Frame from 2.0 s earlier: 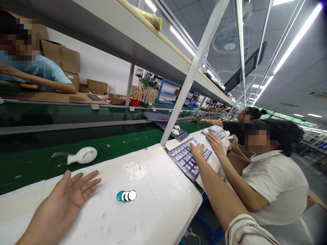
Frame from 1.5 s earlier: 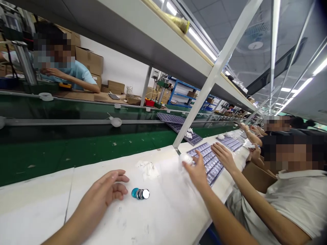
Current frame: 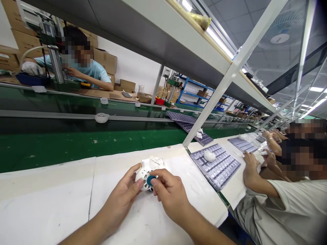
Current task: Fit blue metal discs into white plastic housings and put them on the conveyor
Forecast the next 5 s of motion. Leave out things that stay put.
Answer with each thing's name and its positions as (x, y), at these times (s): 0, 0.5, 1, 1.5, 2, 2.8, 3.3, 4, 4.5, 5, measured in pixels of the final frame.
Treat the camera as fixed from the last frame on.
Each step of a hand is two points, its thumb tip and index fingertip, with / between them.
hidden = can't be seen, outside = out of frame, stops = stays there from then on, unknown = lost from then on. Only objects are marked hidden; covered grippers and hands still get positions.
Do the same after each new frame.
white plastic housing: (146, 178) (149, 191) (153, 196) (168, 207) (133, 169) (107, 120) stops
white plastic housing: (209, 156) (209, 156) (209, 156) (209, 156) (209, 156) (150, 183) (142, 178) (146, 186) (150, 198) (123, 162)
blue metal disc: (151, 181) (148, 195) (150, 201) (159, 223) (127, 165) (131, 129) hidden hidden hidden hidden
blue metal disc: hidden hidden hidden hidden (157, 185) (159, 185) (160, 185) (152, 187) (151, 205) (120, 156)
left hand: (143, 175)/(143, 164) (149, 188)/(147, 173) (152, 193)/(151, 176) (157, 215)/(158, 187) (134, 164)/(133, 158) (144, 173)/(151, 174) (138, 169)/(145, 172) (143, 177)/(143, 171) (150, 194)/(148, 180) (123, 154)/(124, 155)
right hand: (153, 182)/(148, 178) (150, 190)/(143, 177) (153, 202)/(144, 180) (162, 222)/(148, 192) (208, 161)/(209, 159) (153, 192)/(161, 166) (163, 187)/(156, 187) (153, 189)/(150, 184) (153, 200)/(143, 182) (195, 159)/(192, 156)

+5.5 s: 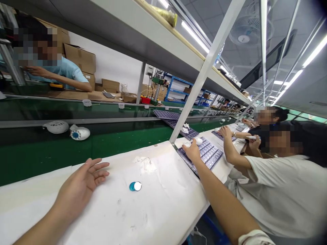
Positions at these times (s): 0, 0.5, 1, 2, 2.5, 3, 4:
white plastic housing: (187, 144) (114, 186) (113, 181) (114, 194) (115, 187) (90, 146) outside
white plastic housing: (198, 141) (198, 141) (198, 141) (198, 141) (198, 141) (182, 148) (112, 181)
blue metal disc: (137, 186) (140, 184) (143, 182) (128, 198) (113, 190) hidden hidden
left hand: (96, 160)/(103, 159) (114, 172)/(120, 182) (115, 170)/(123, 176) (128, 190)/(133, 180) (123, 181)/(118, 175) (89, 156)/(100, 158) (111, 168)/(119, 178)
right hand: (187, 142)/(191, 138) (133, 193)/(135, 171) (147, 180)/(143, 187) (127, 196)/(129, 178) (154, 165)/(149, 160) unknown

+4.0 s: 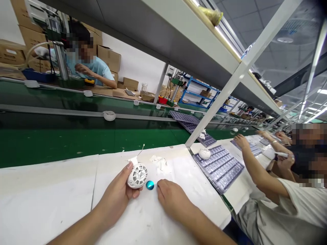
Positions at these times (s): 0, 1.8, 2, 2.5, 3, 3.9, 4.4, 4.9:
white plastic housing: (137, 176) (135, 165) (123, 146) (130, 119) stops
white plastic housing: (204, 154) (204, 154) (213, 152) (147, 177) (131, 165) (144, 175) (152, 186) (127, 156)
white plastic housing: hidden hidden hidden hidden hidden (206, 149) (206, 149) (219, 149)
blue metal disc: (158, 184) (129, 159) hidden hidden hidden hidden hidden hidden
blue metal disc: (150, 184) (150, 184) (150, 184) (150, 185) (151, 185) (148, 181) (152, 194) hidden
left hand: (134, 162)/(140, 173) (127, 160)/(133, 159) (117, 150)/(125, 149) (141, 167)/(150, 170) (127, 156)/(134, 153) (144, 167)/(149, 164) (153, 185)/(151, 177) (130, 154)/(126, 151)
right hand: (159, 190)/(157, 194) (194, 155)/(191, 152) (210, 147)/(214, 144) (149, 188)/(160, 157) (151, 191)/(152, 187) (150, 180)/(152, 182) (156, 188)/(142, 181) (210, 146)/(216, 143)

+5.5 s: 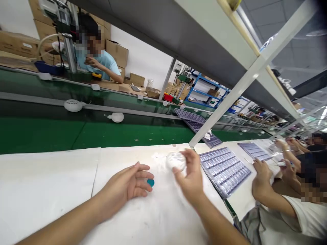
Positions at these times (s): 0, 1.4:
white plastic housing: (176, 162) (139, 174)
left hand: (141, 163)/(148, 169) (143, 168)/(145, 174)
right hand: (175, 166)/(185, 151) (147, 178)/(150, 176)

